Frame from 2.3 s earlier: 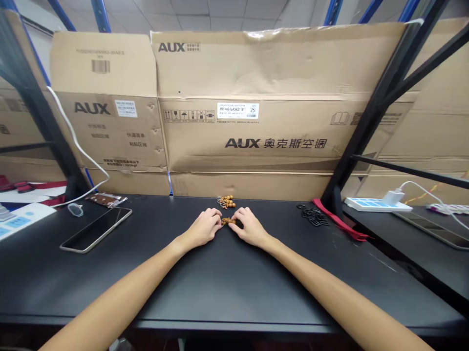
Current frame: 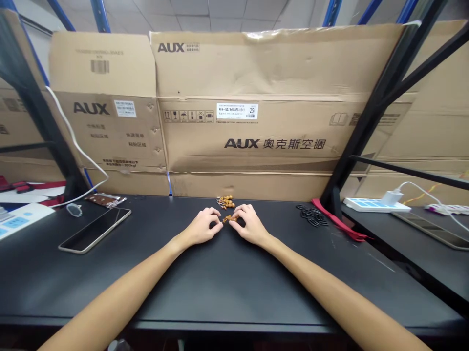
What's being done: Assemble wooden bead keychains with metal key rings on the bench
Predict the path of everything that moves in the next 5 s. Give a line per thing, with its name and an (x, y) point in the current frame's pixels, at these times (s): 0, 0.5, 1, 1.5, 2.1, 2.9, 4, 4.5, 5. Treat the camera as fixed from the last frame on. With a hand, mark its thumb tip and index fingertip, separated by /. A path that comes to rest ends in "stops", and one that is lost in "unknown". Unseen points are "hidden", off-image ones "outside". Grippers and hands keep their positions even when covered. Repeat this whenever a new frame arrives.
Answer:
wooden bead charm: (229, 219) (229, 220) (239, 215) hidden hidden (250, 210) hidden hidden hidden
wooden bead charm: (229, 204) (229, 204) (229, 204) (229, 204) (229, 204) (229, 204) (230, 225) (228, 222) (230, 220)
metal key ring: (221, 220) (222, 220) hidden hidden hidden (195, 213) stops
left hand: (223, 225)/(220, 229) (223, 221)/(223, 229) (213, 219)/(213, 224) (214, 220)/(217, 220) (208, 218)/(206, 217) (227, 218)/(227, 210) (226, 230)/(223, 232) (226, 227)/(225, 228) (226, 225)/(227, 229)
right hand: (231, 222)/(233, 221) (231, 223)/(233, 222) (242, 218)/(244, 219) (240, 216)/(237, 215) (239, 218)/(237, 214) (231, 223)/(229, 221) (234, 224)/(231, 223) (230, 223)/(228, 223) (234, 220)/(232, 219)

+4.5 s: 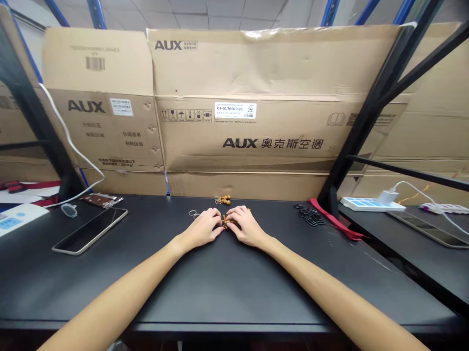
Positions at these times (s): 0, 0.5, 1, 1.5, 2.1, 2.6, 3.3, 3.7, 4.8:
metal key ring: hidden hidden hidden (221, 223) (222, 221) (223, 223) (212, 218) (205, 218) (186, 219)
left hand: (224, 227)/(223, 228) (224, 225)/(225, 229) (225, 227)/(225, 229) (222, 226)/(222, 227) (223, 225)/(222, 228) (222, 223)/(222, 228) (213, 219)/(208, 222) (208, 221)/(200, 221) (219, 210)/(218, 203)
right hand: (229, 223)/(226, 223) (232, 220)/(230, 219) (228, 223)/(226, 223) (230, 222)/(228, 221) (232, 220)/(230, 219) (234, 217)/(233, 218) (237, 218)/(234, 216) (230, 223)/(231, 214) (243, 216)/(238, 216)

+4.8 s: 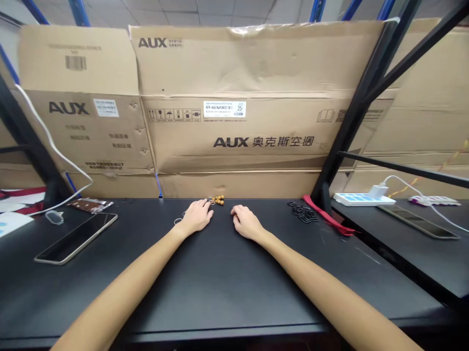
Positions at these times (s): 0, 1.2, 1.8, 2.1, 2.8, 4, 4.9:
wooden bead charm: (220, 202) (223, 227) (218, 226) stops
metal key ring: (212, 202) (214, 228) (213, 228) (213, 228) (213, 227) hidden hidden
left hand: (213, 211)/(212, 204) (215, 233)/(219, 225) (218, 233)/(216, 230) (216, 227)/(216, 231) (212, 228)/(213, 231) (217, 233)/(216, 232) (215, 229)/(216, 232)
right hand: (236, 217)/(232, 216) (221, 229)/(223, 229) (220, 224)/(222, 229) (220, 223)/(222, 228) (221, 228)/(222, 229) (220, 228)/(222, 231) (217, 228)/(218, 230)

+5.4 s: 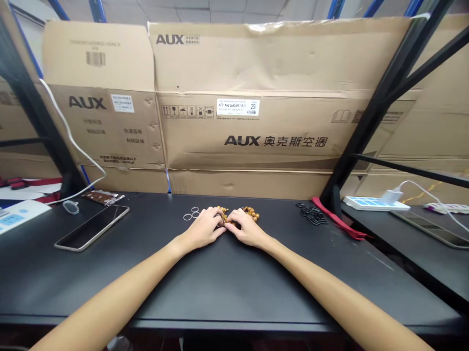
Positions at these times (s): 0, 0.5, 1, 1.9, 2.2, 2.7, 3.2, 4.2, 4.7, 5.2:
wooden bead charm: (223, 210) (223, 210) (223, 210) (221, 212) (224, 218) (225, 223) stops
right hand: (226, 224)/(227, 227) (231, 219)/(233, 223) (229, 220)/(231, 224) (233, 222)/(225, 215) (230, 226)/(227, 224) (227, 227)/(225, 224) (228, 225)/(229, 228) stops

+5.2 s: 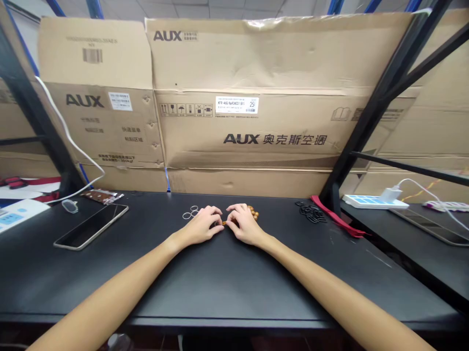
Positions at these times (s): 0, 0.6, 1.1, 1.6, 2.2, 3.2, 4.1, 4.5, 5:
wooden bead charm: (225, 223) (224, 224) (225, 223) (225, 221) (224, 225) (232, 218) (243, 211) hidden hidden
metal key ring: (221, 222) (221, 223) (221, 222) (221, 221) hidden (213, 217) hidden hidden hidden
left hand: (223, 226)/(222, 228) (222, 223)/(222, 228) (223, 226)/(221, 228) (222, 223)/(222, 227) (222, 224)/(222, 228) (217, 222)/(217, 208) (201, 208)/(202, 204) (216, 218)/(217, 208) (220, 222)/(222, 214)
right hand: (229, 221)/(229, 224) (228, 221)/(229, 224) (228, 220)/(229, 223) (228, 220)/(229, 223) (226, 225)/(227, 227) (227, 222)/(230, 209) (248, 209)/(243, 205) (227, 221)/(225, 211) (227, 223)/(225, 212)

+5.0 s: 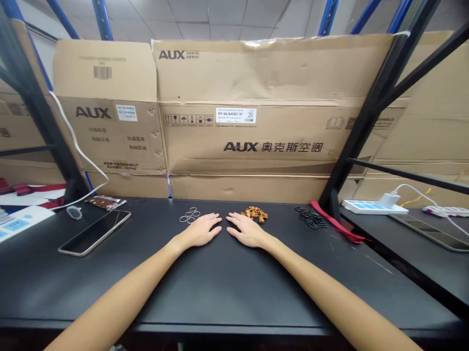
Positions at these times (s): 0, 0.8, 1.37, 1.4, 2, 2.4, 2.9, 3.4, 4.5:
metal key ring: (196, 214) (196, 214) (196, 214) (196, 214) (196, 214) (202, 215) (210, 217) (219, 220) (220, 224)
wooden bead charm: (248, 214) (248, 214) (248, 214) (248, 214) (248, 214) (248, 214) (244, 213) (229, 225) (230, 223)

